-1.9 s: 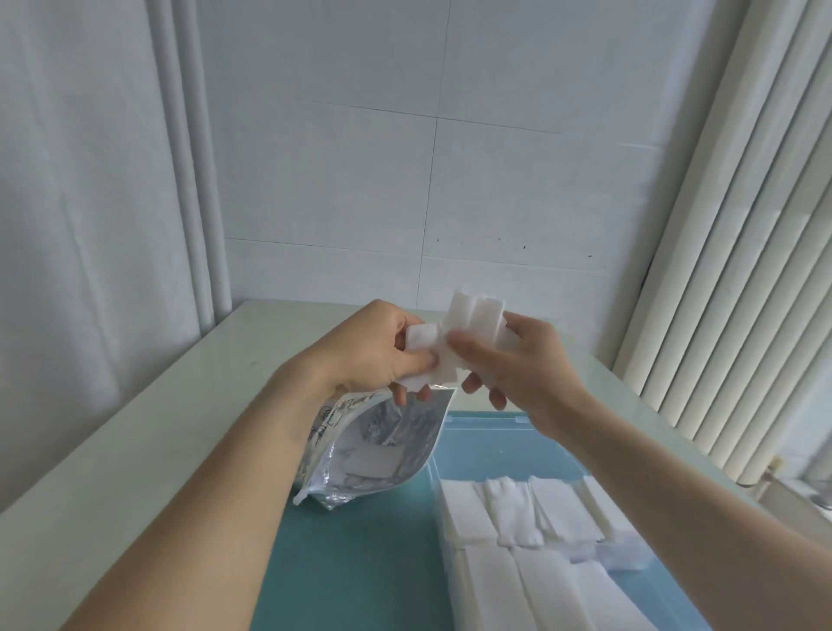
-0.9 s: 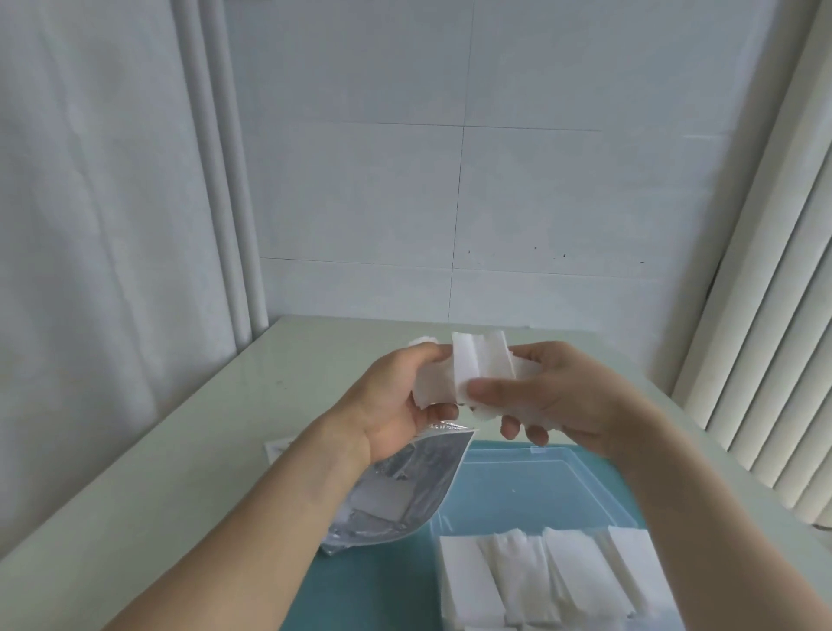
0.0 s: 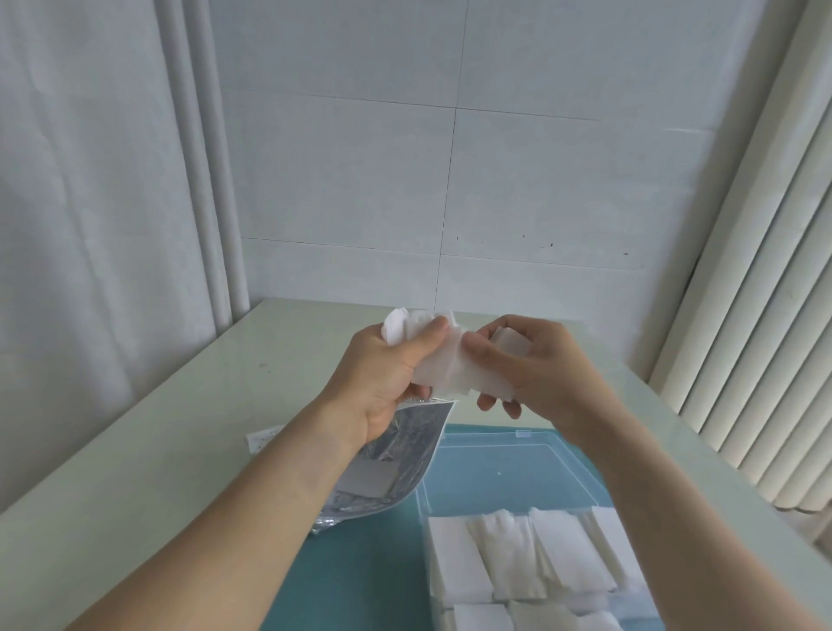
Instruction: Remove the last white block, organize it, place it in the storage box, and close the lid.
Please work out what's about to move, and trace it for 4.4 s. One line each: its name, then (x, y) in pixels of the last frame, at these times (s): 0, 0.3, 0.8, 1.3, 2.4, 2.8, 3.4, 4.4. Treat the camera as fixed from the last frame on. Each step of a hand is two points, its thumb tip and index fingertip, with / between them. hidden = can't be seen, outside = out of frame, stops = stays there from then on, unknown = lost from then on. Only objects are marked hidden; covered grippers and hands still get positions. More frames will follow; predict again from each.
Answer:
stack of white cotton pads: (449, 354) (439, 352) (417, 343) (416, 338) (475, 378) (461, 380) (466, 370) (464, 349)
left hand: (448, 321)/(444, 336) (441, 312)/(438, 329) (407, 304)/(410, 316) (419, 306)/(415, 313) (442, 320)/(501, 353) (465, 329)/(502, 380) (474, 353)/(487, 368) (455, 326)/(469, 330)
right hand: (466, 332)/(474, 353) (452, 340)/(469, 353) (493, 330)/(506, 341) (506, 322)/(507, 319) (479, 371)/(492, 361) (466, 372)/(496, 370) (491, 376)/(495, 351) (493, 329)/(507, 349)

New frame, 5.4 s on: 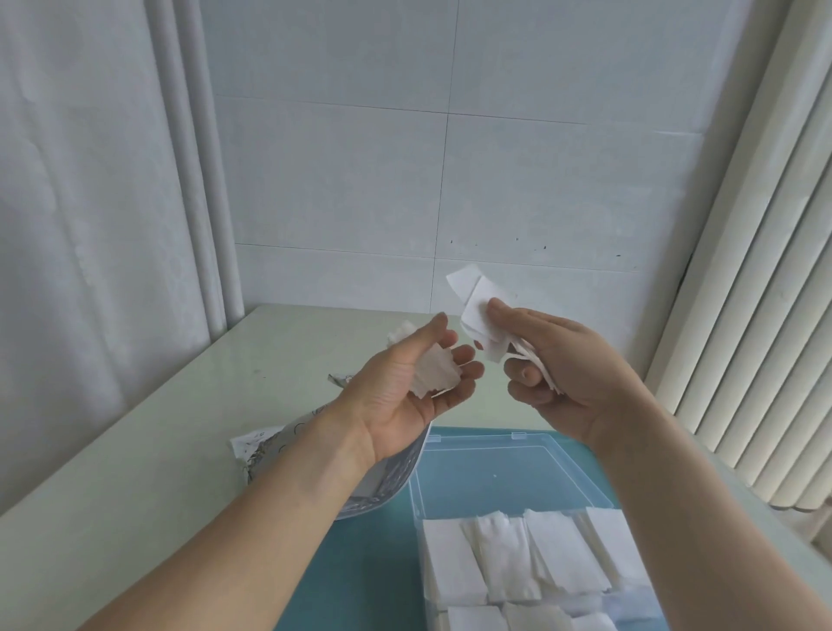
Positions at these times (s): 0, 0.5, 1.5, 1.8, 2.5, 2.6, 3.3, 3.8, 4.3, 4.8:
stack of white cotton pads: (439, 358) (441, 359) (462, 372) (425, 350) (462, 369) (458, 372) (446, 381) (470, 418) (454, 403) (455, 385)
left hand: (453, 319)/(461, 339) (458, 337)/(470, 340) (486, 390)/(490, 384) (463, 365)/(456, 349) (458, 338)/(486, 359) (459, 341)/(491, 360) (481, 354)/(491, 371) (501, 367)/(532, 402) (489, 377)/(493, 380) (479, 357)/(506, 353)
right hand: (487, 309)/(478, 328) (480, 316)/(484, 328) (480, 343)/(506, 358) (502, 322)/(537, 346) (504, 349)/(504, 345) (509, 346)/(511, 351) (463, 349)/(485, 343) (465, 313)/(465, 342) (475, 403)/(438, 331) (448, 435)/(448, 326)

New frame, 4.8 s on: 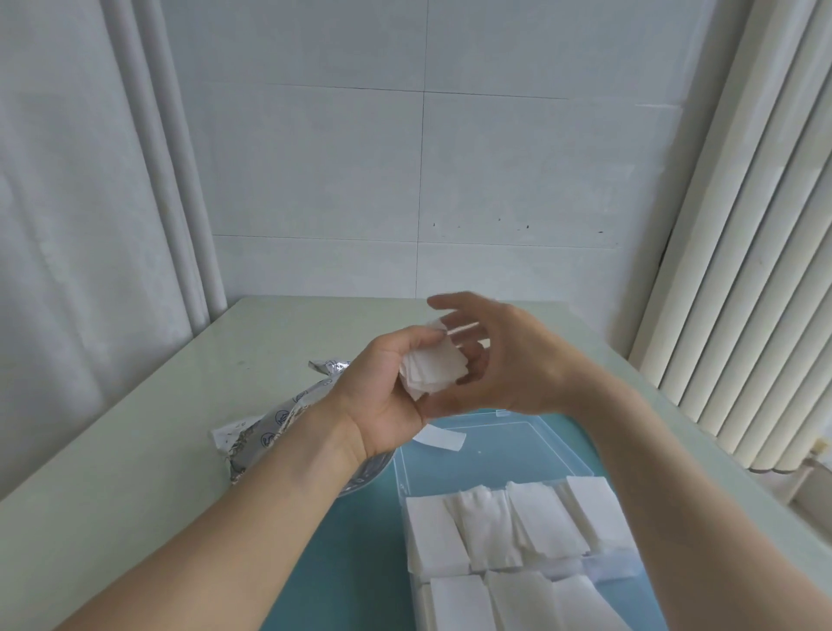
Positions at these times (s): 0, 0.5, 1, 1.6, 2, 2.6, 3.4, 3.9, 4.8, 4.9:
stack of white cotton pads: (433, 364) (399, 332) (398, 335) (387, 316) (386, 318) (418, 344) (408, 382) (396, 380) (419, 402) (421, 398)
single white cotton pad: (439, 437) (439, 437) (439, 437) (439, 437) (439, 437) (439, 437) (439, 437) (437, 442) (455, 472) (470, 465)
left hand: (456, 335)/(482, 330) (398, 302)/(414, 304) (392, 285)/(404, 311) (379, 271)/(406, 292) (373, 273)/(398, 299) (409, 281)/(451, 337) (443, 362)/(437, 358) (421, 343)/(406, 363) (453, 376)/(440, 385) (453, 370)/(443, 379)
right hand: (428, 413)/(426, 306) (415, 347)/(423, 346) (403, 352)/(412, 341) (396, 341)/(420, 363) (407, 358)/(412, 360) (451, 378)/(466, 385) (425, 426)/(419, 325) (440, 447)/(455, 436) (446, 481)/(466, 463) (456, 469)/(467, 460)

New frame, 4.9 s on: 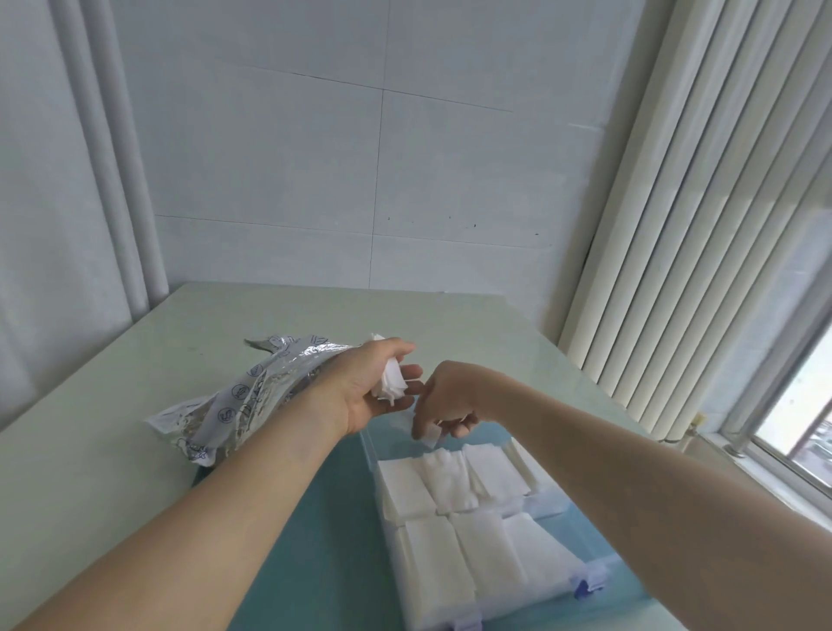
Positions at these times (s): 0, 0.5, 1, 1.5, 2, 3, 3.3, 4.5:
stack of white cotton pads: (389, 373) (389, 344) (394, 341) (391, 358) (473, 405) (522, 518) (530, 522) (530, 537)
single white cotton pad: (430, 433) (414, 347) hidden hidden hidden hidden hidden hidden
left hand: (417, 349)/(409, 356) (416, 291)/(442, 330) (429, 314)/(423, 332) (414, 312)/(407, 341) (491, 467)/(532, 432) (497, 559)/(484, 545) (495, 569)/(487, 531) (539, 566)/(507, 528)
right hand: (418, 438)/(426, 430) (409, 332)/(423, 340) (391, 330)/(425, 348) (394, 347)/(431, 352) (488, 384)/(478, 378) (539, 518)/(545, 496) (547, 539)/(533, 495) (565, 567)/(527, 531)

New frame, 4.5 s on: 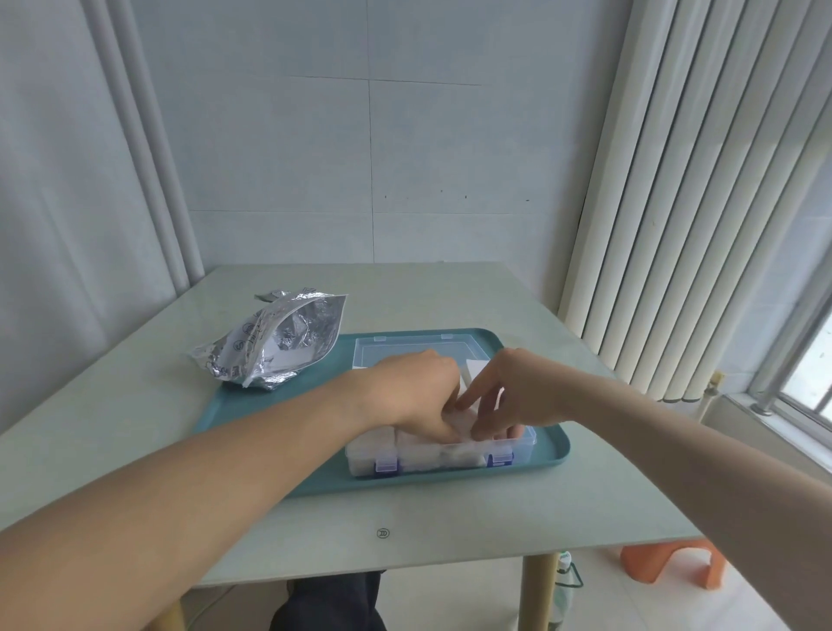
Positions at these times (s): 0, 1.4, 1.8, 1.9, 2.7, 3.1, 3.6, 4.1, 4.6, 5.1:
silver foil bag: (276, 338) (273, 338) (267, 340) (267, 340) (246, 334) (249, 332) (244, 333) (235, 317) (301, 311) (309, 284)
small bunch of white cotton pads: hidden hidden hidden hidden (249, 346) (251, 341) (243, 344) (240, 325) (348, 301) (374, 291)
left hand: (460, 434)/(443, 415) (258, 326)/(249, 339) (242, 326)/(239, 347) (236, 326)/(242, 344) (193, 327)/(190, 346) (237, 312)/(225, 343) (222, 326)/(226, 341) (197, 322)/(199, 329) (306, 307)/(291, 294) (276, 270)/(286, 262)
right hand: (480, 435)/(457, 415) (300, 324)/(289, 334) (256, 374)/(259, 360) (254, 375)/(258, 360) (253, 348)/(265, 358) (240, 351)/(241, 354) (240, 357)/(250, 357) (255, 320)/(226, 321) (334, 308)/(335, 306) (357, 300)/(360, 296)

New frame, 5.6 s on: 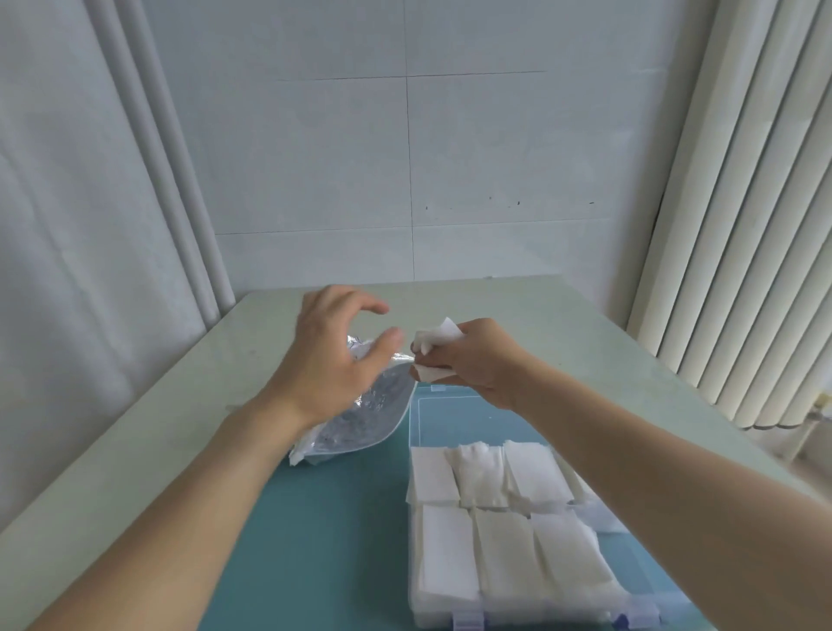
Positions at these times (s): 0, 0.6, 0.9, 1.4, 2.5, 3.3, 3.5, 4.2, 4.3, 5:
silver foil bag: (356, 410) (311, 374) stops
small bunch of white cotton pads: (437, 350) (454, 342) (468, 350) (460, 359) (453, 344) (450, 346) (445, 335) (444, 333) (447, 325) (443, 326)
left hand: (402, 336)/(388, 313) (454, 348)/(449, 356) (469, 348)/(460, 322) (443, 353)/(439, 341) (458, 356)/(467, 335) (445, 360)/(452, 350) (438, 344)/(448, 333) (430, 358)/(445, 340) (426, 352)/(440, 334) (424, 325)/(445, 322)
right hand: (415, 361)/(418, 356) (454, 308)/(421, 344) (467, 349)/(452, 336) (458, 366)/(454, 314) (456, 334)/(469, 312) (468, 304)/(482, 306) (459, 336)/(465, 335) (466, 290)/(475, 288) (466, 296)/(474, 296) (450, 313)/(469, 312)

